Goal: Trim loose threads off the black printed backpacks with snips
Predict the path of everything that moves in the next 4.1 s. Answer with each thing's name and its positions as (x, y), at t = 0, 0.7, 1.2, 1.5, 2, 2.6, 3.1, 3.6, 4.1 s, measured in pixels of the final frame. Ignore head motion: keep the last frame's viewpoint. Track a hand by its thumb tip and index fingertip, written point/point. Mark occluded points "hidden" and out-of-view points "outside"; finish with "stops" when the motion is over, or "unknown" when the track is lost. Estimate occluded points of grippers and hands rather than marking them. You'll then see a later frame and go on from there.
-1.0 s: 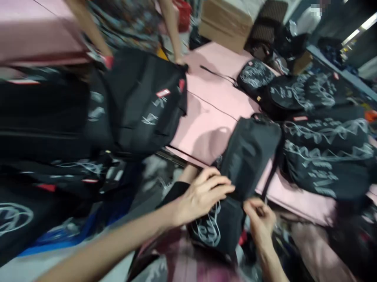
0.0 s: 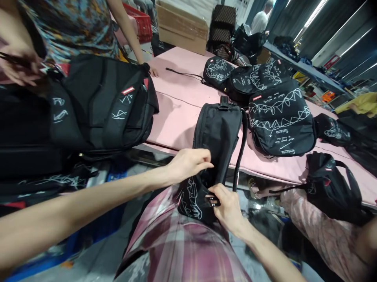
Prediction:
black printed backpack: (213, 161) (217, 162) (213, 168) (226, 165) (234, 130) (229, 129) stops
thread snips: (212, 201) (205, 214) (220, 202) (239, 188) (289, 151) (259, 123) (285, 133) (278, 116) (267, 110)
left hand: (211, 172)/(205, 169) (205, 195)/(202, 192) (220, 122)/(214, 124) (240, 126)/(233, 135) (231, 129)/(226, 134) (251, 109)/(259, 100) (248, 104)/(246, 109) (251, 103)/(246, 110) (253, 96)/(246, 107)
right hand: (217, 200)/(206, 194) (218, 204)/(210, 196) (226, 196)/(216, 186) (231, 211)/(220, 209) (284, 143)/(285, 129) (276, 120)/(269, 101) (271, 131)/(267, 130) (284, 113)/(283, 111) (273, 107)/(271, 110)

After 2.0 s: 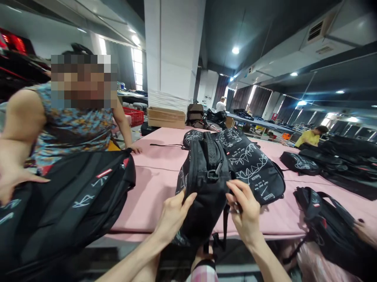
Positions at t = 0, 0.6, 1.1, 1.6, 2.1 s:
thread snips: (234, 205) (213, 185) (227, 192) (221, 178) (213, 176)
left hand: (194, 195)/(192, 200) (203, 178)/(207, 170) (198, 176)/(200, 178) (201, 174)/(200, 179) (202, 169)/(200, 176)
right hand: (231, 199)/(225, 188) (225, 180)/(215, 168) (217, 193)/(215, 192) (223, 176)/(224, 173) (215, 174)/(217, 174)

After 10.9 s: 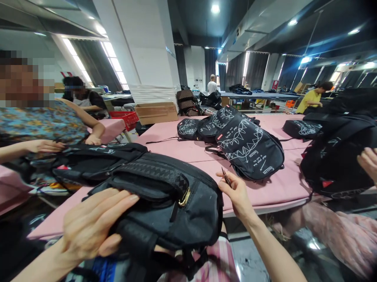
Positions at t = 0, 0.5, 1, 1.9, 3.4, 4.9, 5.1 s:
black printed backpack: (162, 205) (161, 205) (170, 208) (149, 204) (177, 174) (180, 221) (179, 219)
thread snips: (226, 177) (207, 196) (214, 171) (173, 142) (211, 143) (198, 206) (197, 205)
right hand: (218, 183)/(217, 176) (215, 190)/(211, 192) (202, 173)/(199, 180) (170, 148)/(181, 155) (199, 148)/(205, 152) (189, 210)/(197, 215) (189, 210)/(197, 215)

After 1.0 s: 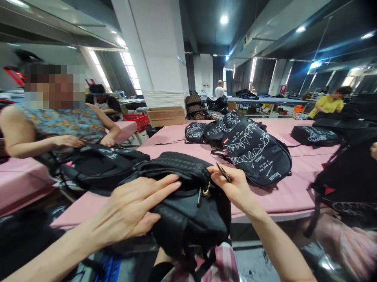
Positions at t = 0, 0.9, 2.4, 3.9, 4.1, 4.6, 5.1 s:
black printed backpack: (183, 205) (163, 200) (187, 175) (186, 222) (185, 220) (186, 219) (187, 222)
thread snips: (223, 172) (185, 144) (219, 146) (203, 208) (203, 207) (204, 210) (209, 221)
left hand: (157, 211)/(175, 185) (170, 214)/(160, 212) unknown
right hand: (212, 174)/(209, 180) (182, 150)/(191, 157) (208, 151)/(213, 155) (195, 211)/(203, 217) (195, 211)/(203, 217) (196, 210)/(203, 218) (209, 224)/(211, 217)

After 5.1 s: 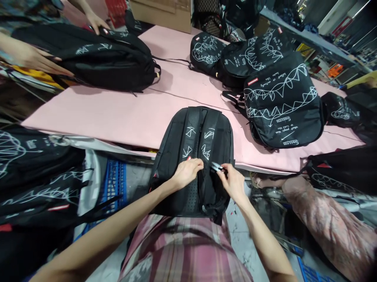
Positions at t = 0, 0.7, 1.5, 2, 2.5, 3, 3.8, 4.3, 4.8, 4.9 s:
black printed backpack: (194, 163) (192, 162) (188, 164) (189, 164) (188, 168) (190, 166) (196, 152) (204, 142) (205, 144) (202, 144)
thread snips: (217, 168) (231, 163) (197, 146) (202, 145) (198, 150) (176, 182) (245, 121) (242, 123) (249, 128) (249, 128)
left hand: (200, 165)/(201, 169) (183, 176)/(182, 190) (174, 161)/(181, 149) (172, 174)/(181, 154) (167, 186)/(178, 168) (171, 185)/(180, 173) (200, 93)/(201, 93) (234, 99)/(235, 103) (236, 105)/(227, 107) (236, 105)/(227, 108)
right hand: (218, 171)/(220, 165) (228, 169)/(228, 166) (187, 150)/(194, 153) (191, 149)/(198, 149) (193, 154)/(196, 149) (181, 182)/(171, 183) (236, 122)/(237, 123) (234, 127)/(236, 129) (246, 129)/(238, 134) (245, 130)/(238, 134)

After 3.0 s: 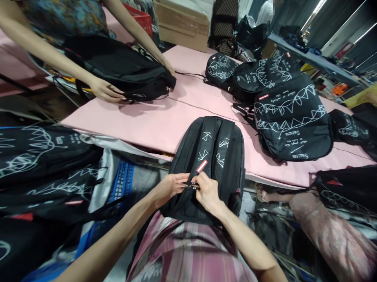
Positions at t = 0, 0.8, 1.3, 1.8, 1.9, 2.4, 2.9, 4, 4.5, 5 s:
black printed backpack: (206, 172) (210, 160) (218, 150) (218, 152) (215, 152) (218, 155) (214, 162) (209, 163) (206, 167) (208, 177)
thread snips: (192, 186) (256, 134) (253, 135) (259, 140) (259, 141) (260, 141) (262, 141) (259, 142) (259, 144) (261, 145)
left hand: (191, 189)/(197, 178) (218, 106)/(218, 106) (247, 114)/(246, 117) (248, 118)/(239, 120) (247, 118)/(239, 121) (230, 126)/(232, 114) (187, 110)/(185, 114) (187, 105)/(190, 112) (180, 106)/(186, 103) unknown
right hand: (197, 187)/(187, 187) (248, 134)/(248, 135) (245, 139)/(247, 141) (257, 141)/(249, 145) (255, 142)/(248, 145) (255, 144)/(249, 143) (257, 144)/(250, 144) stops

